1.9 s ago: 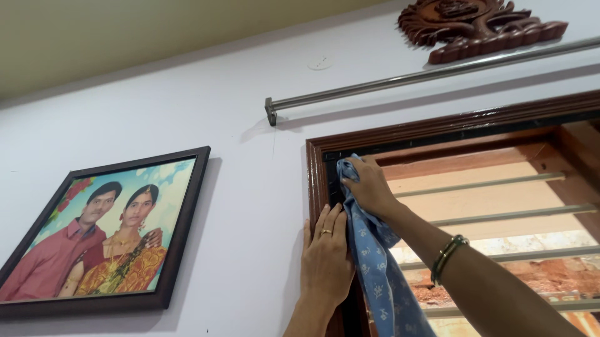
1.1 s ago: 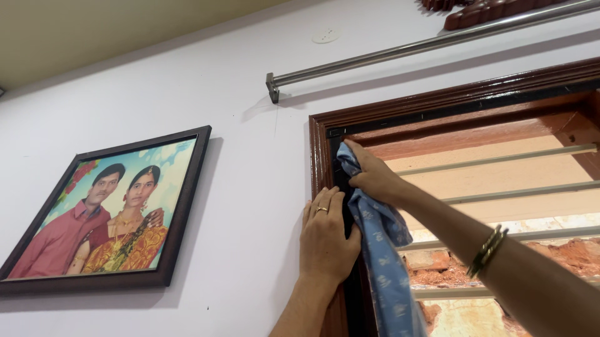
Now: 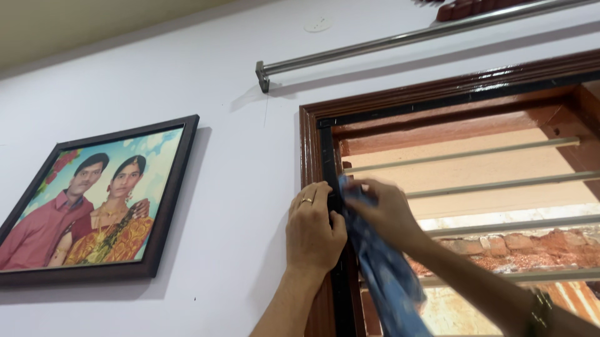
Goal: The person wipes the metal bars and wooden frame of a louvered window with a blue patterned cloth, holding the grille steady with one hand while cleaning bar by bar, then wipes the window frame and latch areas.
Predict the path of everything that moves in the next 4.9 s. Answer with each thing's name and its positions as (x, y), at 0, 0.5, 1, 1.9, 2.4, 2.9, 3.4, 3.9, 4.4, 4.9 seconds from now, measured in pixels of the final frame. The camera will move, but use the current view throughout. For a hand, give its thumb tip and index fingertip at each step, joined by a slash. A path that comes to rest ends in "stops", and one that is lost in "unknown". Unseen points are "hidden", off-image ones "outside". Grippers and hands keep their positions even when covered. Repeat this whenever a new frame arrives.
blue patterned cloth: (382, 267) (386, 298) (367, 299) outside outside outside outside outside outside outside
left hand: (331, 212)/(325, 186) (328, 211)/(330, 188) (334, 246)/(323, 219) (319, 254)/(316, 227) (321, 295)/(304, 258) (322, 329)/(304, 288) outside/(315, 300) outside/(322, 305) outside/(324, 306) outside
right hand: (351, 204)/(350, 189) (356, 239)/(349, 208) (347, 207)/(342, 181) (369, 306)/(351, 247) (368, 300)/(349, 239) outside (371, 327)/(360, 278) outside outside outside

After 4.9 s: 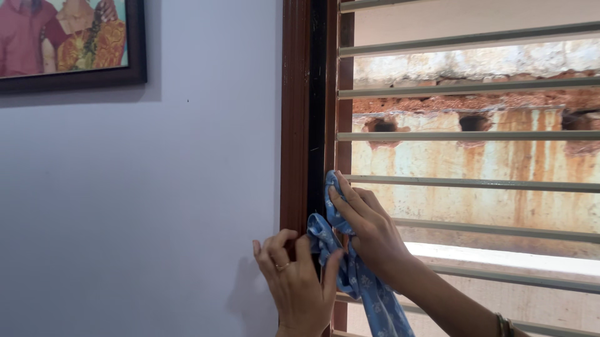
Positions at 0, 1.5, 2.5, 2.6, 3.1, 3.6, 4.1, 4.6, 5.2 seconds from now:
blue patterned cloth: (358, 271) (347, 272) outside outside outside outside outside outside outside
left hand: (338, 249)/(310, 240) (296, 212)/(306, 188) (299, 297)/(297, 267) (299, 300)/(297, 269) (298, 303)/(296, 273) (299, 309)/(295, 277) outside/(296, 314) outside outside
right hand: (342, 227)/(331, 188) (342, 196)/(329, 164) outside/(327, 310) outside/(328, 332) (335, 286)/(333, 264) outside outside outside outside

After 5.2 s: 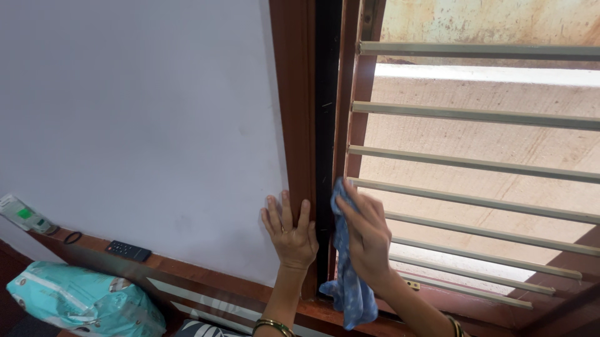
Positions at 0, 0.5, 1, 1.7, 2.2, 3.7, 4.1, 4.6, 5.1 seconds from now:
blue patterned cloth: (346, 262) (342, 301) (340, 300) (336, 303) (339, 315) outside outside (349, 333) (359, 336)
left hand: (314, 212)/(309, 188) (315, 219)/(310, 194) (314, 215)/(310, 192) (316, 212)/(313, 190) (316, 214)/(310, 189) (326, 252)/(316, 223) stops
right hand: (345, 215)/(336, 202) (341, 265)/(332, 248) (342, 254)/(332, 239) (344, 266)/(331, 248) (338, 274)/(335, 257) (350, 311)/(337, 283) (354, 304)/(347, 275) (341, 276)/(346, 251) (341, 275)/(340, 251)

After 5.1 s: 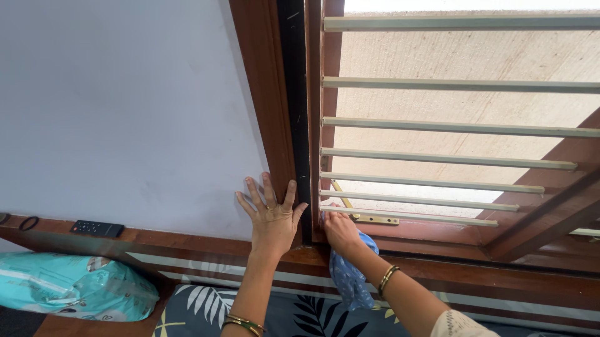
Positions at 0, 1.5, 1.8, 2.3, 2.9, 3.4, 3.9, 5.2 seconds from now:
blue patterned cloth: (348, 273) (386, 284) (391, 282) (430, 278) (455, 285) (437, 270) (347, 267) (447, 294)
left hand: (310, 202)/(297, 174) (312, 205)/(298, 176) (343, 207)/(335, 187) (364, 188)/(389, 147) (356, 194)/(379, 156) (360, 193)/(383, 155) (345, 193)/(388, 156) (354, 203)/(374, 163)
right hand: (326, 222)/(323, 200) (387, 235)/(393, 213) (391, 243)/(372, 222) (407, 232)/(396, 215) (463, 242)/(456, 218) (402, 248)/(401, 226) (333, 258)/(309, 234) (474, 268)/(469, 242)

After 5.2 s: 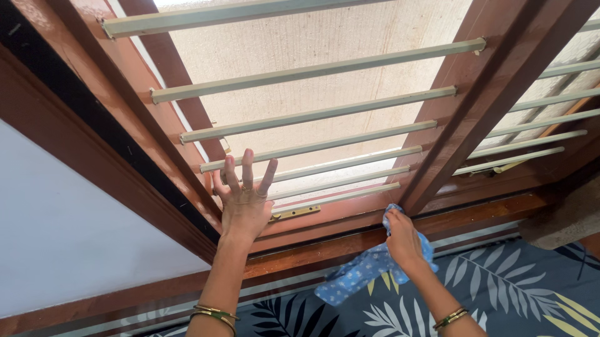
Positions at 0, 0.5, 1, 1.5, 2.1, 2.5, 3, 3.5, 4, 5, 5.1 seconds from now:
blue patterned cloth: (377, 262) (378, 258) (386, 260) (374, 264) (270, 288) (347, 262) (370, 241) (406, 237) (287, 269) (298, 267) (292, 304)
right hand: (394, 231)/(386, 209) (387, 230)/(381, 209) (390, 234)/(384, 206) (389, 231)/(386, 204) (262, 274)/(240, 251) (332, 239)/(325, 228) (339, 219)/(330, 198) (380, 207)/(381, 189) (250, 269)/(235, 254) (316, 290)/(291, 273) (312, 286)/(292, 273)

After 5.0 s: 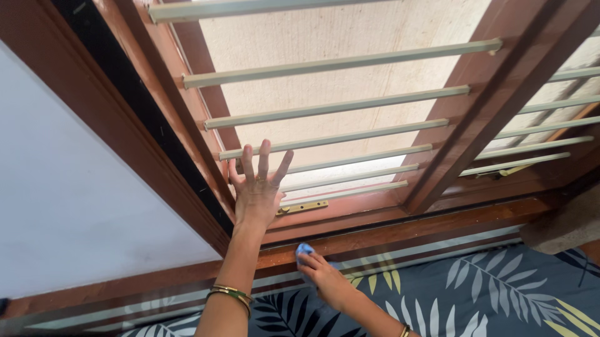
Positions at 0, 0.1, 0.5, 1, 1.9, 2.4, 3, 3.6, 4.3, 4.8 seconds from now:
blue patterned cloth: (306, 262) (299, 297) (385, 247) (419, 200) outside hidden hidden hidden hidden hidden
left hand: (278, 194)/(291, 153) (277, 192)/(290, 152) (309, 192)/(297, 156) (414, 202)/(422, 195) outside unknown
right hand: (322, 285)/(299, 267) (320, 281)/(300, 267) (401, 230)/(393, 209) (424, 217)/(426, 190) outside unknown

